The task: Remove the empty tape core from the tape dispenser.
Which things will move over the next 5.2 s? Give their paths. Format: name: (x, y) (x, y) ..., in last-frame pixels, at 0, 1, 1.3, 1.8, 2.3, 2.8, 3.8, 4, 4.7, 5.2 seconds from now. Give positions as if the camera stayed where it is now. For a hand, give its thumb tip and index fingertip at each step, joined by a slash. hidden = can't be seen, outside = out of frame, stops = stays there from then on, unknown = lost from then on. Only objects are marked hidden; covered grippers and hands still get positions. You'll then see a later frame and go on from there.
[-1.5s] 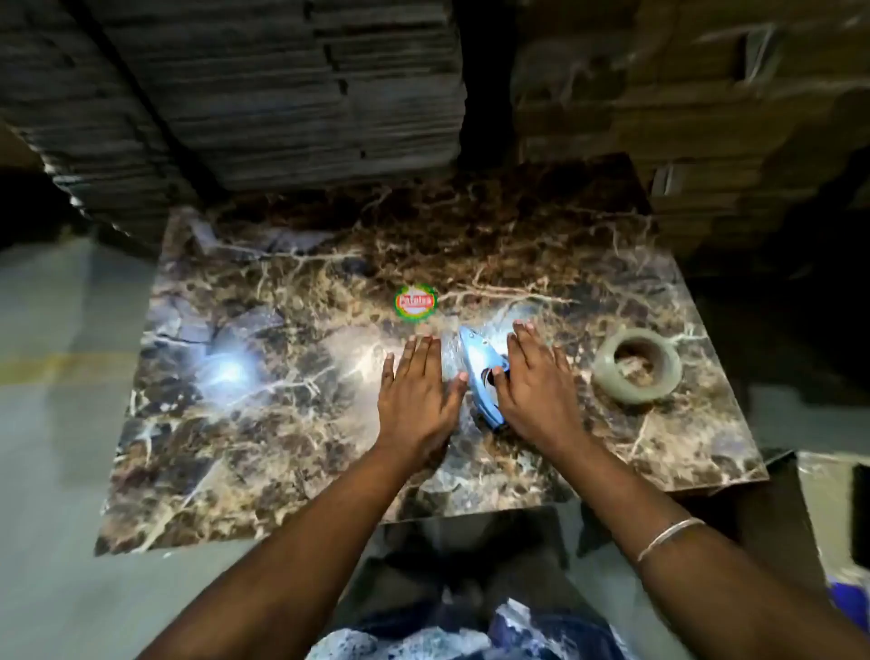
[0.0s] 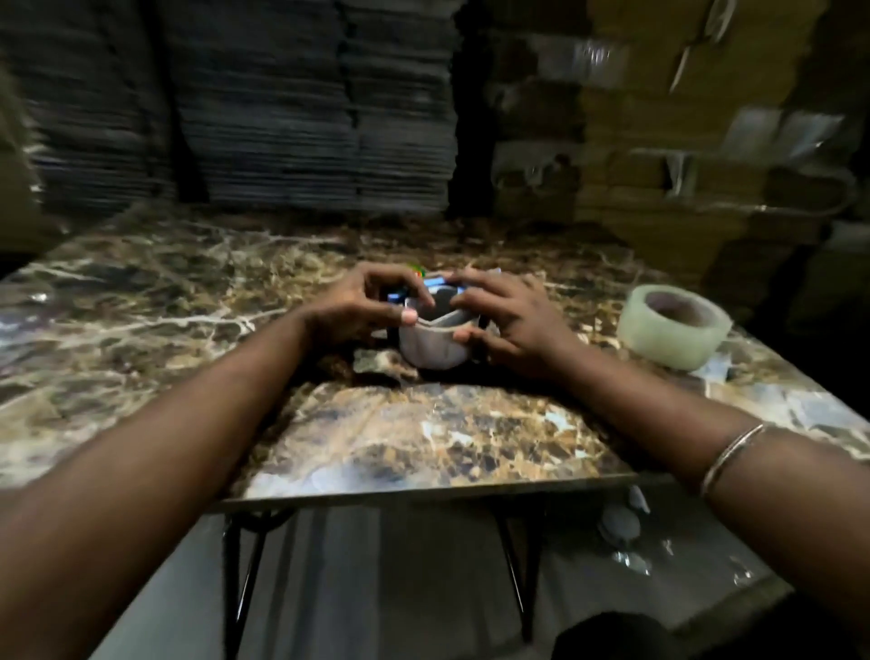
blue tape dispenser: (428, 293) (413, 310) (409, 306) (392, 310) (388, 306) (411, 302) (417, 314) (413, 316) (402, 309) (402, 305)
empty white tape core: (435, 337) (404, 277) (401, 275) (397, 275) (401, 271) (421, 253) (435, 257) (424, 259) (401, 254) (438, 258)
left hand: (433, 317)/(441, 305) (372, 249)/(391, 261) (375, 251)/(387, 261) (377, 296)/(376, 272) (386, 320)/(392, 252) (381, 325)/(383, 258) (380, 290)/(388, 301) (380, 287)/(391, 293) (388, 261)/(412, 240) (390, 252)/(413, 249)
right hand: (451, 327)/(450, 309) (418, 236)/(415, 260) (413, 242)/(407, 239) (401, 280)/(403, 240) (398, 279)/(414, 254) (435, 238)/(454, 234) (453, 247)/(462, 254) (442, 249)/(445, 250) (421, 239)/(412, 206) (442, 273)/(438, 234)

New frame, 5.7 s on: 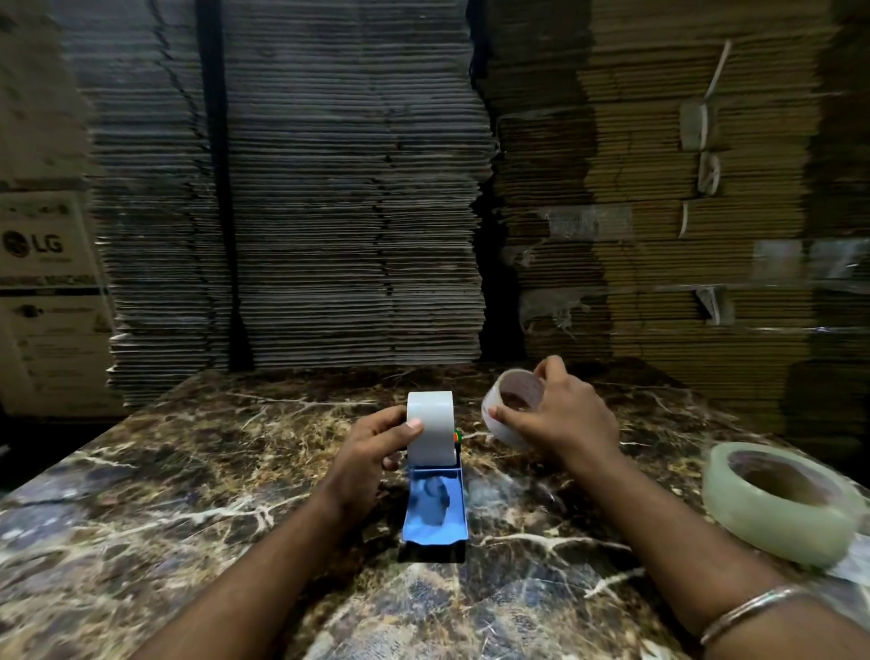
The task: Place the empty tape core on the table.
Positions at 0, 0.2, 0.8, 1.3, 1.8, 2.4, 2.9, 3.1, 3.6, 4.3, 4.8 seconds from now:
blue tape dispenser: (434, 480) (434, 482) (438, 483) (439, 491) (423, 495) (427, 474) stops
empty white tape core: (514, 408) (521, 425) (514, 416) stops
left hand: (420, 425)/(441, 419) (419, 425)/(424, 424) (418, 407)/(398, 416) (421, 405)/(403, 413) (455, 484)/(390, 431) (415, 523)/(416, 456) (402, 514)/(410, 458) (402, 517)/(408, 457) (377, 435)/(383, 390) (546, 399)/(534, 369) (561, 441)/(567, 411)
right hand: (491, 405)/(535, 378) (491, 414)/(535, 407) (484, 390)/(508, 368) (433, 468)/(433, 400) (429, 469)/(450, 390) (478, 479)/(458, 405) (477, 500)/(461, 428) (478, 504)/(463, 430) (501, 409)/(485, 389) (582, 366)/(571, 338) (623, 376)/(621, 373)

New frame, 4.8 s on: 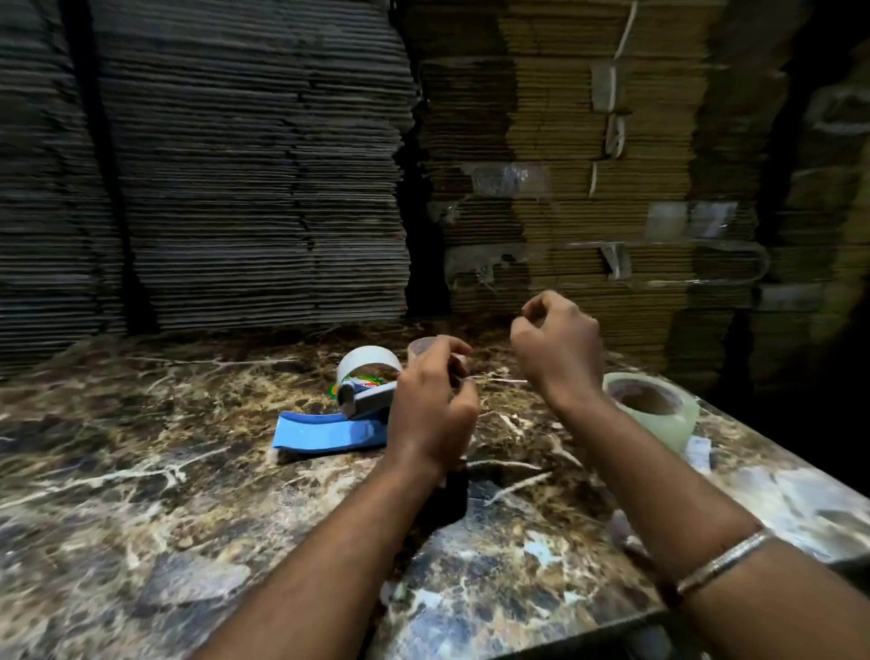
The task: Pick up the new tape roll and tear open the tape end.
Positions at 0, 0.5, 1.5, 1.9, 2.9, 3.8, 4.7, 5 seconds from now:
clear packing tape roll: (650, 411) (621, 404) (514, 403) (514, 406) (510, 406) (511, 412) (511, 421) (541, 431)
left hand: (466, 378)/(472, 351) (479, 392)/(478, 379) (517, 401)/(508, 383) (515, 413)/(508, 392) (511, 387)/(475, 344) (513, 382)/(502, 350) (519, 375)/(505, 345) (549, 410)/(533, 348)
right hand: (522, 318)/(521, 316) (587, 409)/(622, 388) (516, 413)/(516, 402) (547, 314)/(528, 362) (518, 325)/(520, 327) (527, 323)/(520, 321) (532, 307)/(528, 305) (543, 302)/(541, 302)

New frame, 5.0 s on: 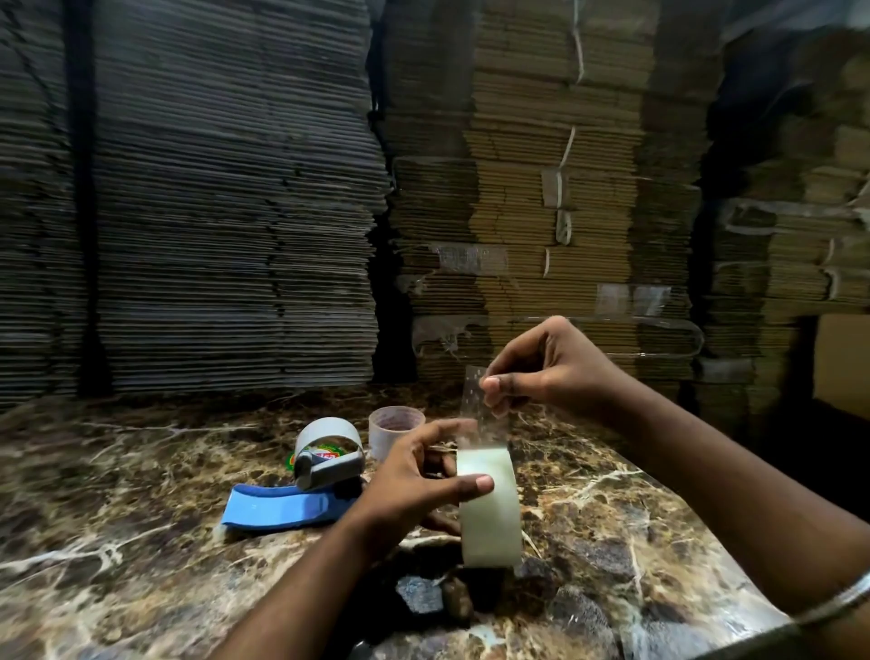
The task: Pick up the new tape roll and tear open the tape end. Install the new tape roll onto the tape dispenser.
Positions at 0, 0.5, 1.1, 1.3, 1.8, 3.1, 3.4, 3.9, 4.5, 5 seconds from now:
blue tape dispenser: (299, 489) (299, 489) (299, 489) (299, 489) (299, 489) (318, 495) (322, 499) (315, 504) (291, 523) (274, 538)
clear packing tape roll: (488, 506) (478, 513) (476, 520) (477, 520) (475, 519) (472, 516) (473, 516) (448, 505) (329, 463) (312, 465)
left hand: (493, 487)/(481, 424) (482, 483)/(481, 411) (489, 501)/(481, 411) (489, 499)/(480, 411) (486, 495)/(481, 411) (360, 420)/(339, 438) (350, 426)/(347, 440) (325, 417)/(325, 432) (295, 423)/(329, 431) (295, 428)/(325, 445)
right hand: (488, 384)/(486, 384) (486, 389)/(483, 386) (481, 405)/(480, 406) (479, 410)/(478, 413) (485, 454)/(459, 437) (473, 510)/(458, 459) (465, 524)/(464, 456) (424, 520)/(449, 440) (278, 491)/(364, 395) (252, 496)/(342, 401)

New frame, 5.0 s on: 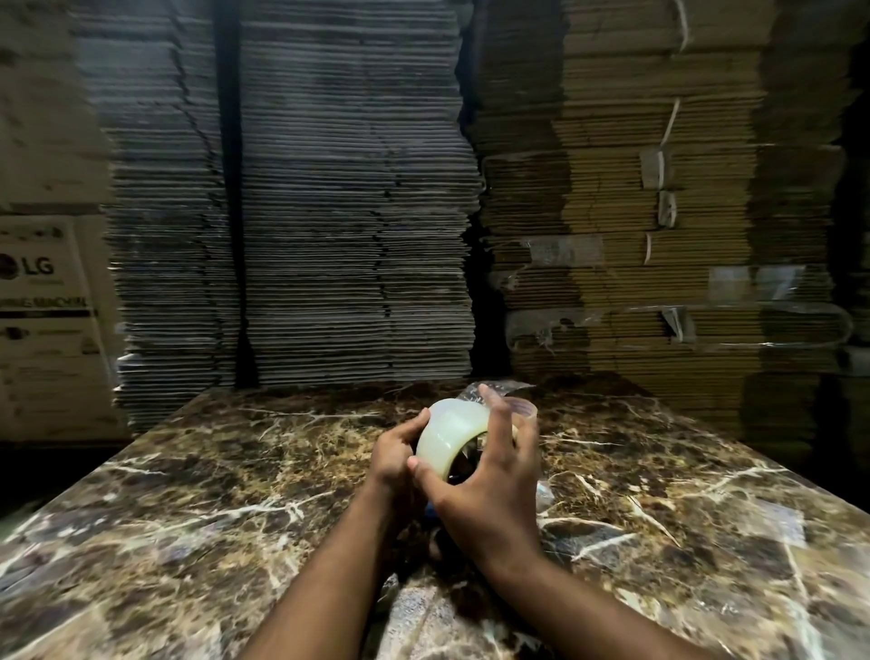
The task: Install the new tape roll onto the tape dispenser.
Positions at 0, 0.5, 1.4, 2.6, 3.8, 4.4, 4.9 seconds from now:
blue tape dispenser: (431, 504) (433, 502) (469, 502) (446, 510) stops
clear packing tape roll: (458, 442) (469, 439) (469, 444) (443, 453) (442, 453) (442, 454) (433, 452)
left hand: (430, 412)/(459, 427) (428, 407)/(459, 422) (435, 419)/(453, 416) (439, 405)/(451, 427) (418, 417)/(432, 428) (409, 420)/(421, 424) (395, 420)/(400, 424)
right hand: (412, 466)/(479, 387) (416, 442)/(486, 381) (515, 366)/(495, 398) (484, 441)/(478, 441) (484, 467)/(487, 473) (500, 476)/(494, 473) (497, 462)/(493, 463)

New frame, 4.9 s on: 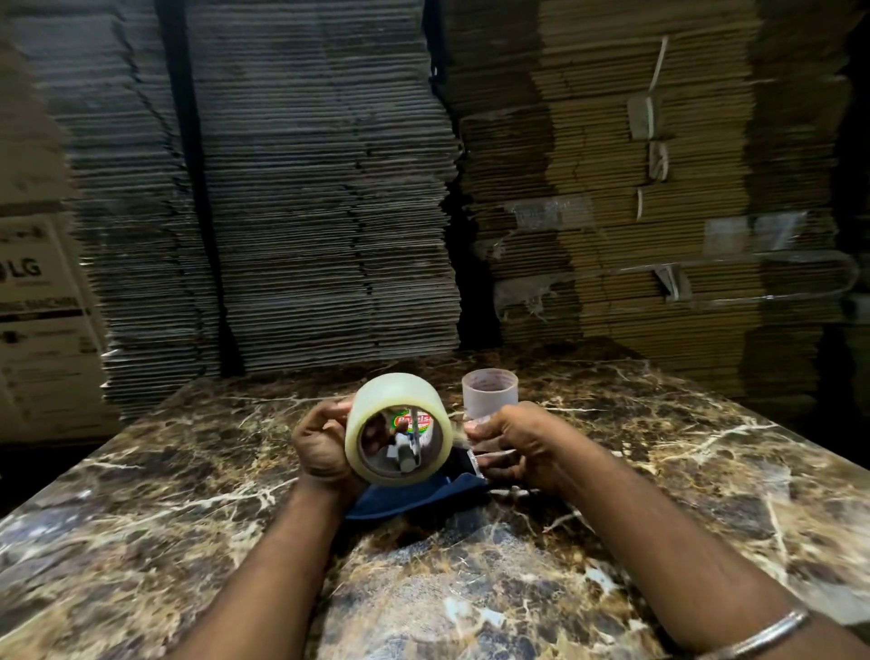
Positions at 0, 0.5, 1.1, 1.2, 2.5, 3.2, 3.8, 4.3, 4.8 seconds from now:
blue tape dispenser: (412, 491) (410, 486) (402, 482) (403, 483) (413, 465) (411, 455) (395, 465) (396, 473) (395, 478)
clear packing tape roll: (398, 430) (399, 423) (384, 419) (386, 420) (387, 414) (380, 401) (372, 409) (378, 415) (382, 421)
left hand: (353, 400)/(360, 404) (361, 388)/(380, 393) (344, 383)/(370, 390) (346, 381)/(378, 390) (357, 382)/(376, 388) (347, 372)/(365, 379) (334, 375)/(372, 368) (349, 380)/(385, 377) (356, 383)/(387, 387)
right hand: (469, 436)/(464, 437) (481, 441)/(475, 439) (468, 434)/(468, 437) (469, 439)/(468, 440) (463, 414)/(438, 411) (471, 403)/(456, 405) (473, 454)/(483, 463) (474, 456)/(503, 444) (486, 460)/(485, 434)

